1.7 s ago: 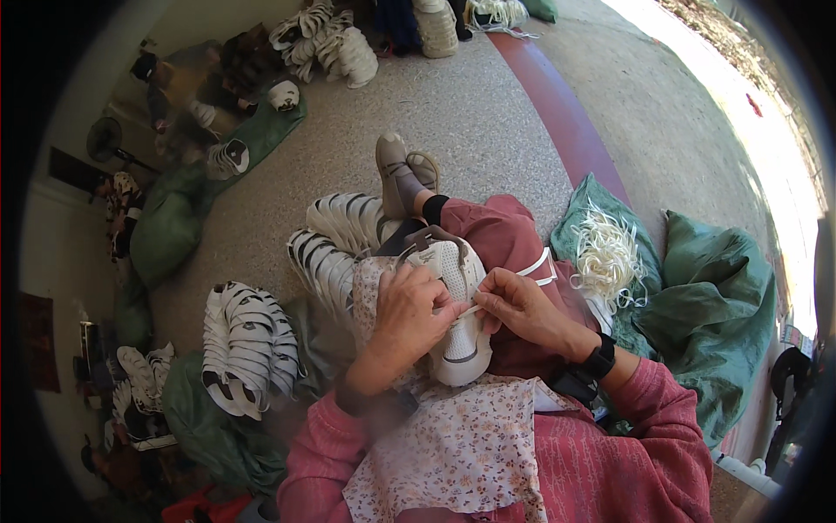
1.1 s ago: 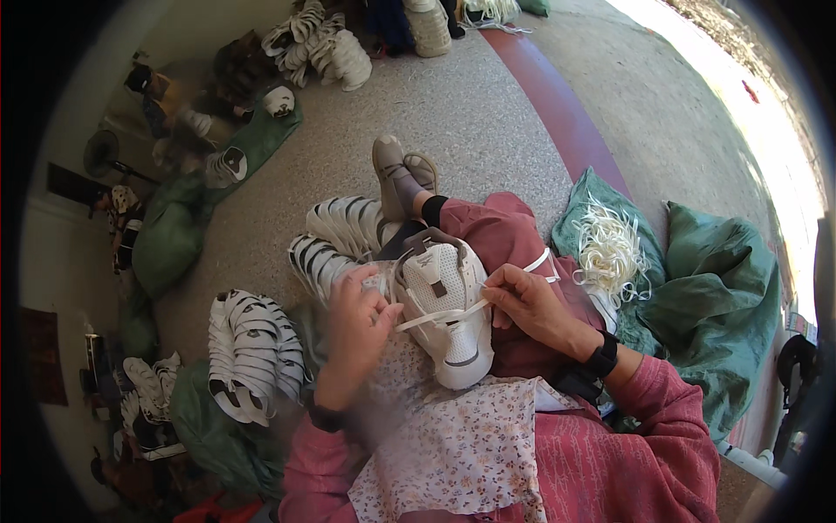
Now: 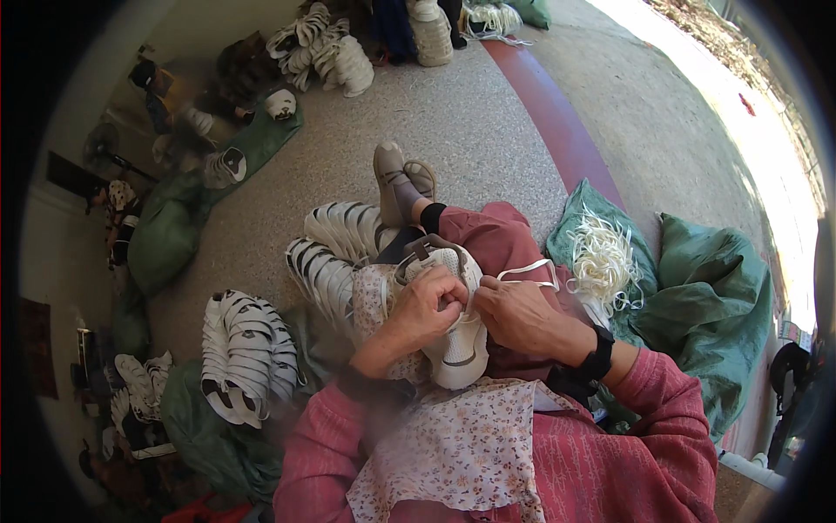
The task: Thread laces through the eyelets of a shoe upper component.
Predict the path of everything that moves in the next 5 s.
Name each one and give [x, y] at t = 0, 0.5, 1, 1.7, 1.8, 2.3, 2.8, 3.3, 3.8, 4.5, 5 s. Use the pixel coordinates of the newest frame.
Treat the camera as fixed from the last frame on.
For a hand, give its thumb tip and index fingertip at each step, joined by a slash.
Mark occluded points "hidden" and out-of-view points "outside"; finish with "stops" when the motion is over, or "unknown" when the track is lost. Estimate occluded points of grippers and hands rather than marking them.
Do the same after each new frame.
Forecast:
flat white shoelace: [473, 298] [470, 302] [457, 314] [431, 312] [429, 313] [440, 311] [450, 311] [431, 302] [412, 306] [391, 304] [426, 317]
left hand: [456, 305]/[457, 301] [459, 308]/[460, 299] [456, 303]/[453, 299] [387, 330]/[379, 312] [415, 340]/[405, 317] [430, 323]/[429, 301] [435, 314]/[423, 304] [406, 289]/[408, 298] [390, 335]/[407, 354] [282, 314]/[294, 308] [226, 363]/[229, 365]
right hand: [479, 311]/[484, 306] [480, 309]/[471, 282] [473, 307]/[475, 290] [489, 305]/[476, 297] [489, 322]/[473, 313] [477, 313]/[471, 303] [476, 308]/[475, 304] [467, 288]/[458, 279] [455, 306]/[458, 298] [464, 290]/[462, 287] [680, 196]/[671, 186]

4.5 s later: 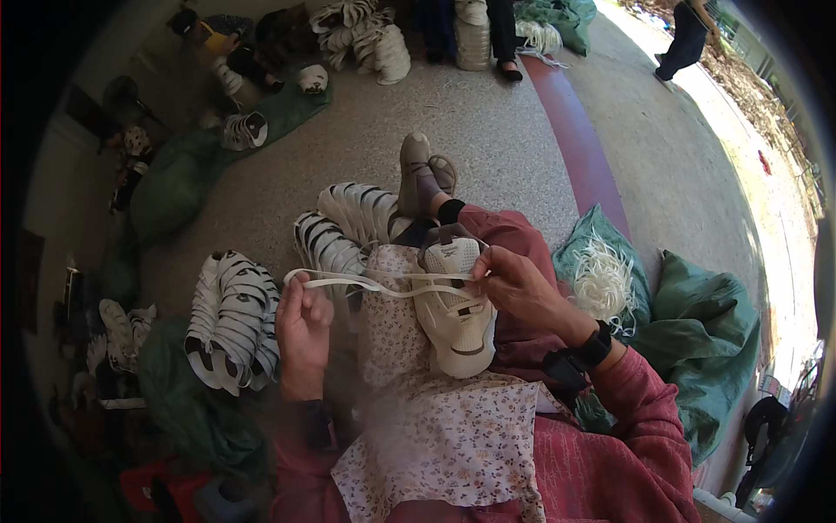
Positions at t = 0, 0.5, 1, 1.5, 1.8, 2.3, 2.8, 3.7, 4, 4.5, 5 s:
white mesh shoe upper: [456, 303] [456, 307] [456, 307] [455, 310] [454, 311] [452, 310] [454, 309] [452, 317] [446, 320] [440, 305] [444, 300]
flat white shoelace: [405, 288] [441, 303] [439, 314] [373, 324] [380, 330] [418, 329] [446, 321] [437, 322] [440, 328] [468, 301] [481, 294]
left hand: [290, 281]/[304, 278] [217, 326]/[221, 328] [186, 362]/[188, 355] [197, 336]/[195, 316] [187, 346]/[189, 328] [389, 304]/[398, 314] [436, 327]/[432, 332] [439, 316]/[437, 285] [440, 317]/[429, 301] [450, 322]/[439, 310] [455, 329]/[447, 319]
right hand: [478, 284]/[476, 281] [686, 230]/[679, 220] [558, 274]/[554, 269] [462, 307]/[464, 299] [458, 311]/[455, 303] [457, 307]/[453, 301] [459, 306]/[448, 296] [460, 307]/[455, 300] [458, 307]/[449, 300] [489, 190]/[485, 186] [563, 115]/[573, 125]

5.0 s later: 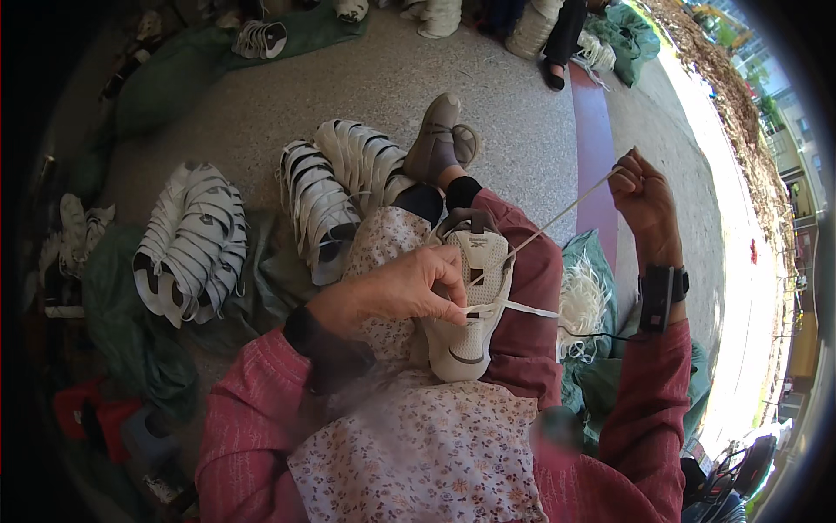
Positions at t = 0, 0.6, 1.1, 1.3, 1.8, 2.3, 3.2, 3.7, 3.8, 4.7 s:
flat white shoelace: [499, 294] [511, 280] [515, 282] [512, 288] [468, 281] [480, 293] [524, 394] [559, 437] [534, 369] [487, 295]
left hand: [464, 326]/[457, 312] [483, 317]/[494, 301] [517, 369]/[521, 359] [523, 420]/[506, 412] [234, 239]/[246, 235] [212, 237]/[227, 230] [491, 292]/[470, 280] [524, 294]/[489, 307] [539, 282]/[491, 315] [450, 288]/[455, 273]
right hand: [637, 150]/[643, 164] [719, 224]/[716, 220] [761, 279]/[758, 255] [741, 283]/[739, 262] [688, 271]/[684, 261] [725, 276]/[721, 257] unknown

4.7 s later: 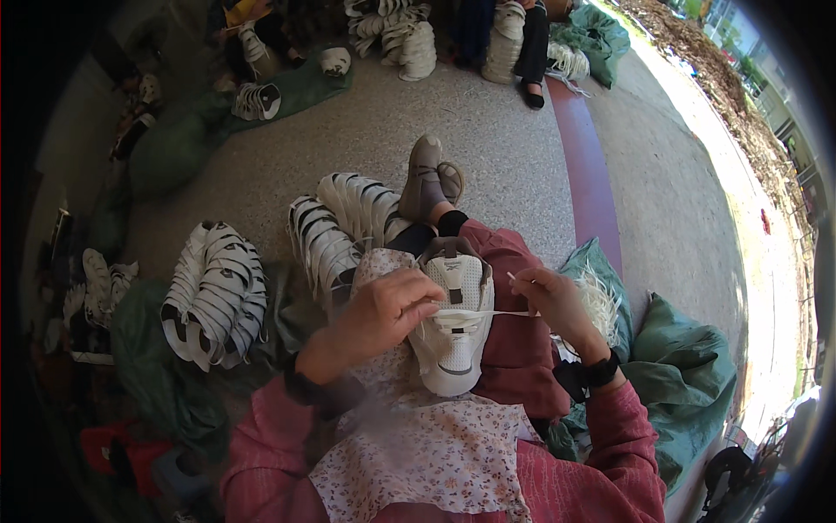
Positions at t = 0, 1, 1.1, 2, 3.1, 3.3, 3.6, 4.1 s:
left hand: [430, 310]/[432, 296] [462, 308]/[476, 300] [463, 308]/[480, 299] [390, 237]/[386, 235] [459, 308]/[451, 296] [461, 310]/[445, 299] [463, 297]/[446, 297] [464, 299]/[444, 299]
right hand: [524, 283]/[521, 283] [497, 301]/[496, 282] [495, 303]/[492, 279] [493, 311]/[496, 292] [491, 326]/[490, 317] [490, 334]/[489, 317] [495, 329]/[499, 309] [494, 318]/[490, 306]

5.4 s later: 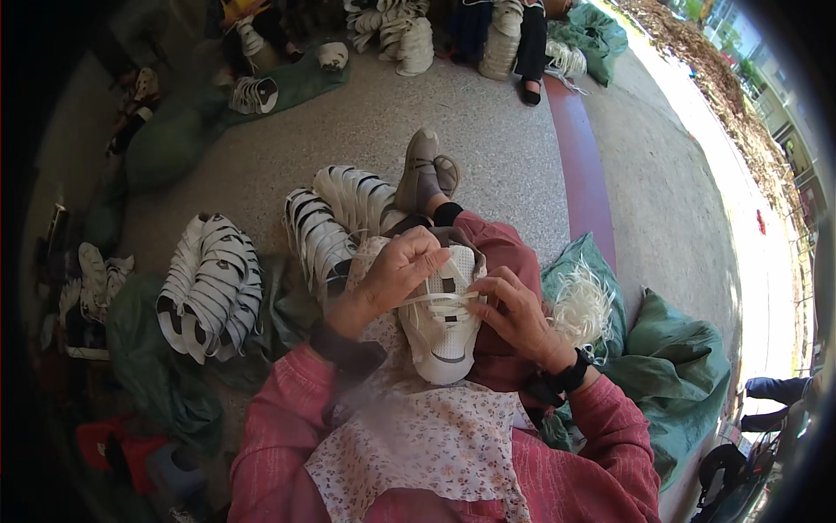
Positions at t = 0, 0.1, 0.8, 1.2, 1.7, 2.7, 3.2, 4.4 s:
white mesh shoe upper: [443, 311] [441, 311] [455, 322] [452, 320] [459, 319] [445, 297] [456, 305] [460, 309]
flat white shoelace: [444, 297] [444, 298] [443, 302] [446, 302] [443, 300] [426, 294] [428, 297] [359, 315]
left hand: [444, 252]/[434, 266] [457, 262]/[444, 276] [447, 270]/[426, 287] [443, 265]/[430, 286] [447, 269]/[430, 285] [362, 287]/[383, 279] [211, 282]/[219, 271] [185, 284]/[198, 275]
right hand: [482, 299]/[479, 286] [477, 298]/[476, 285] [482, 310]/[489, 299] [482, 310]/[483, 300] [481, 263]/[490, 257] [475, 299]/[474, 299] [636, 330]/[634, 334] [451, 307]/[447, 302]

